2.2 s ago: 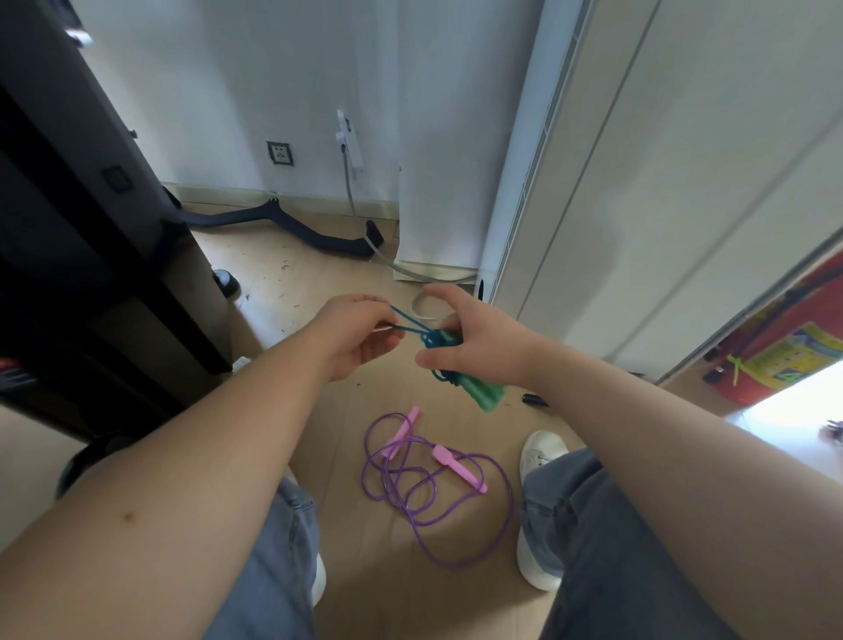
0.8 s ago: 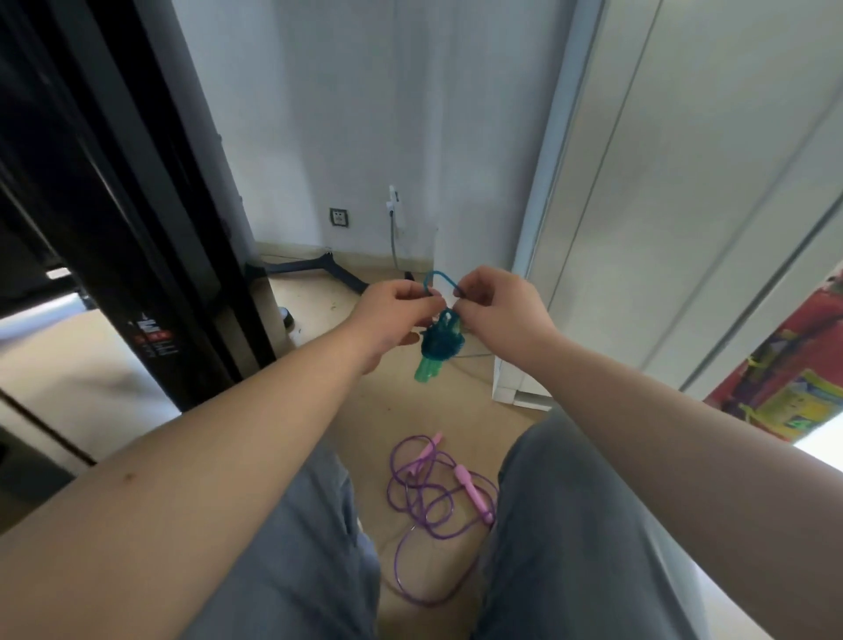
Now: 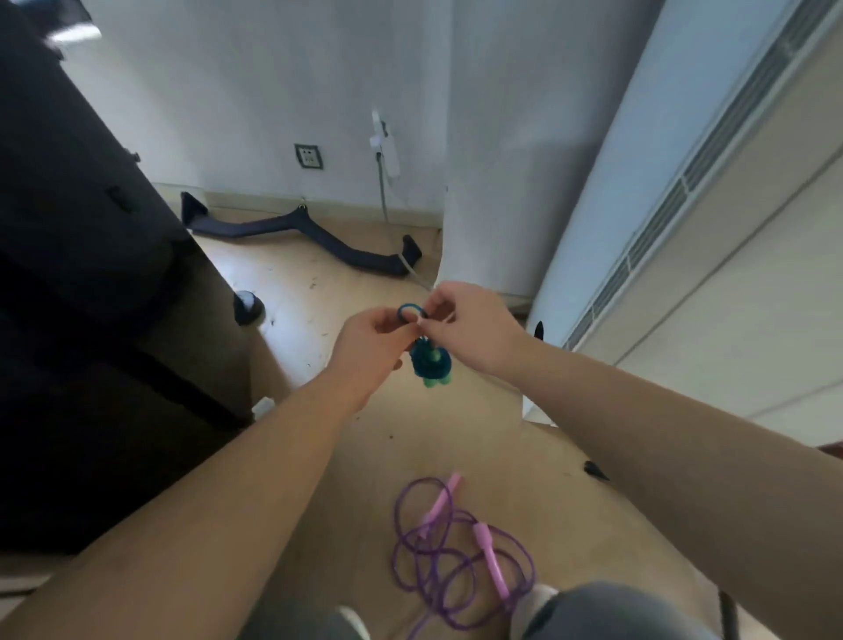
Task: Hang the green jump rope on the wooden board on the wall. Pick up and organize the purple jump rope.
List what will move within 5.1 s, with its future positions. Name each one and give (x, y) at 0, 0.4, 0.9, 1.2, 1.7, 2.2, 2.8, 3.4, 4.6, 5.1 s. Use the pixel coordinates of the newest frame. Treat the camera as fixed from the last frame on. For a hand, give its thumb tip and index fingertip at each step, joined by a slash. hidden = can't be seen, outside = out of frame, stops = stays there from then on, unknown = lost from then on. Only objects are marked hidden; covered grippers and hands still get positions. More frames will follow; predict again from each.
green jump rope: (431, 360) (391, 214) hidden hidden outside outside outside outside outside outside
left hand: (419, 321)/(417, 313) (344, 107)/(357, 122) unknown
right hand: (419, 319)/(423, 315) (362, 120)/(380, 108) unknown

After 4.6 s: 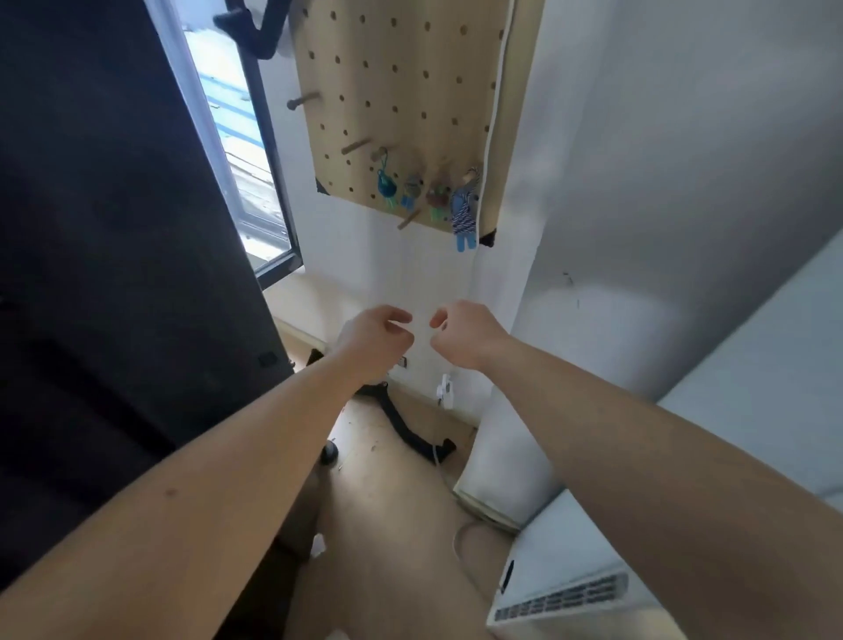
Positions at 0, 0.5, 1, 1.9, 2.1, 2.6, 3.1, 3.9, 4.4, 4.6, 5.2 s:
left hand: (406, 331)/(411, 313) (407, 472)/(420, 455) (424, 636)/(431, 616) outside outside outside outside outside outside outside outside
right hand: (440, 335)/(432, 320) (434, 486)/(432, 464) outside/(466, 626) outside outside outside outside outside outside outside outside

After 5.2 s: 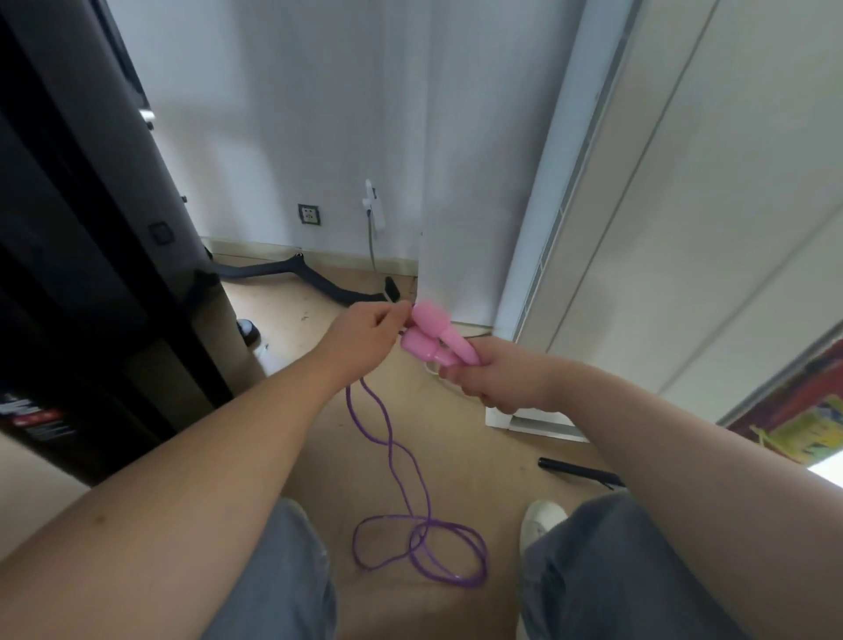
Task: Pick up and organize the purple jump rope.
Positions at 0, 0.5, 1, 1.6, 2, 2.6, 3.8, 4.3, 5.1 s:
purple jump rope with pink handles: (437, 339) (433, 331) (423, 314) (424, 343) (408, 393) (468, 302) (476, 328) (424, 398) (460, 347)
left hand: (409, 298)/(417, 333) (393, 262)/(387, 305) (417, 336)/(428, 343) (429, 373)/(429, 379) (430, 316)/(418, 333) (444, 330)/(435, 368) (474, 359)/(458, 385) (450, 314)/(405, 344) (457, 356)/(435, 378)
right hand: (444, 372)/(449, 378) (442, 367)/(429, 365) (441, 337)/(437, 337) (461, 346)/(434, 328) (442, 387)/(442, 391) (492, 326)/(491, 324) (495, 348)/(494, 347) (451, 406)/(454, 401) (488, 361)/(480, 360)

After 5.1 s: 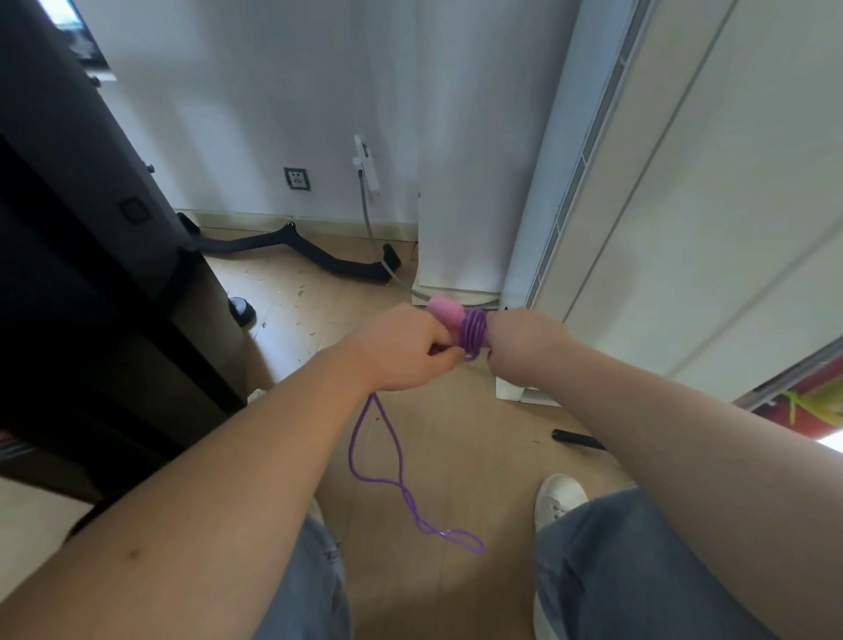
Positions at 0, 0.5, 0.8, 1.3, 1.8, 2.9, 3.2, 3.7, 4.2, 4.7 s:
purple jump rope with pink handles: (466, 330) (423, 383) (454, 278) (467, 351) (417, 355) (414, 403) (417, 327) (448, 305) (463, 319) (430, 340)
left hand: (463, 342)/(439, 368) (444, 313)/(397, 347) (413, 314)/(413, 342) (468, 367)/(441, 370) (414, 297)/(401, 324) (438, 306)/(380, 339) (442, 348)/(441, 367) (437, 343)/(434, 365) (443, 344)/(432, 366) (395, 258)/(377, 299)
right hand: (499, 344)/(489, 342) (450, 395)/(462, 393) (452, 319)/(460, 327) (500, 359)/(495, 359) (436, 384)/(450, 387) (430, 412)/(440, 412) (428, 357)/(440, 367) (485, 329)/(476, 328) (501, 333)/(495, 336) (446, 370)/(459, 374)

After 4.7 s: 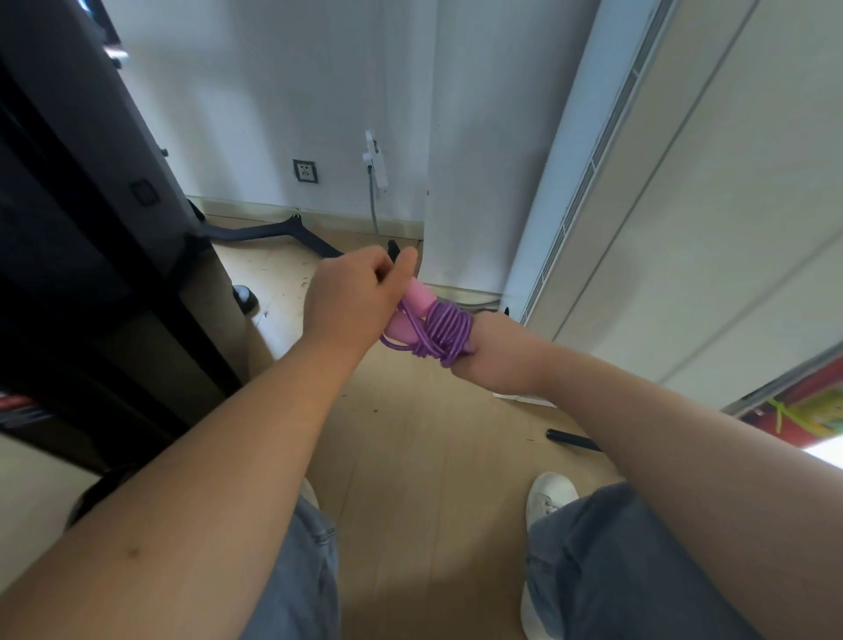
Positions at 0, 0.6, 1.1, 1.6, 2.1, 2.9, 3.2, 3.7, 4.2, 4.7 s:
purple jump rope with pink handles: (440, 329) (446, 324) (436, 325) (454, 329) (444, 348) (438, 334) (455, 325) (474, 345) (431, 394) (438, 433)
left hand: (412, 248)/(391, 287) (410, 252)/(418, 302) (413, 269)/(432, 303) (444, 299)/(438, 315) (432, 319)/(427, 314) (439, 302)/(438, 281) (453, 311)/(435, 304) (465, 352)/(468, 345) (457, 340)/(467, 313) (447, 358)/(455, 328)
right hand: (453, 359)/(466, 363) (450, 369)/(464, 308) (445, 298)/(423, 288) (483, 307)/(450, 296) (466, 328)/(422, 308) (417, 349)/(431, 274) (442, 342)/(432, 291) (492, 344)/(480, 322) (426, 406)/(422, 368) (433, 389)/(427, 386)

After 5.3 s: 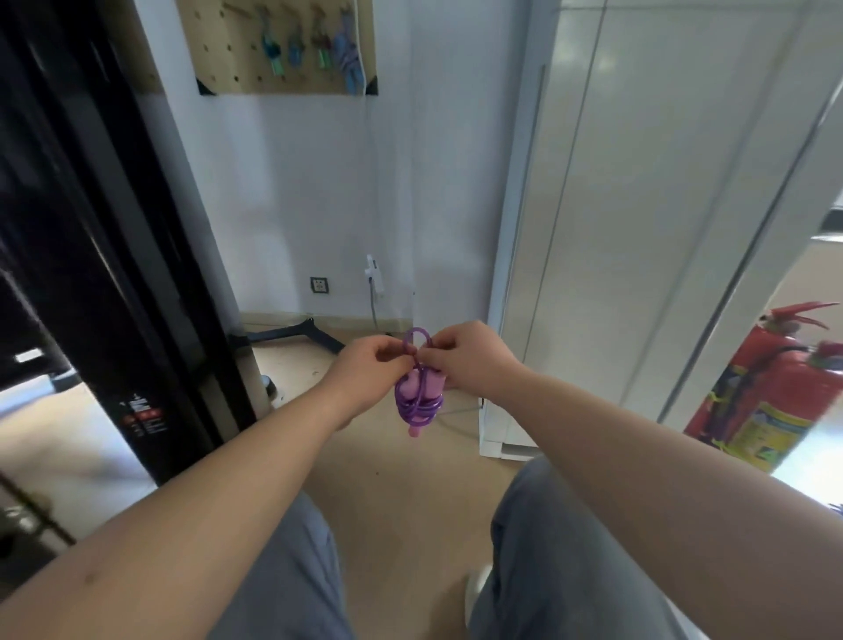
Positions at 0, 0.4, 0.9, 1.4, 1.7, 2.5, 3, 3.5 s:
purple jump rope with pink handles: (419, 397) (424, 404) (402, 361) (384, 193) (387, 49) outside (299, 22) (297, 74)
left hand: (412, 357)/(420, 349) (415, 364)/(425, 365) (391, 335)/(399, 335) (366, 175)/(374, 171) (363, 25)/(368, 34) outside (291, 8)/(293, 5) (284, 68)/(289, 66)
right hand: (413, 349)/(431, 370) (423, 368)/(427, 380) (399, 337)/(397, 344) (377, 173)/(371, 178) (373, 20)/(367, 28) outside (301, 6)/(300, 11) (299, 61)/(298, 67)

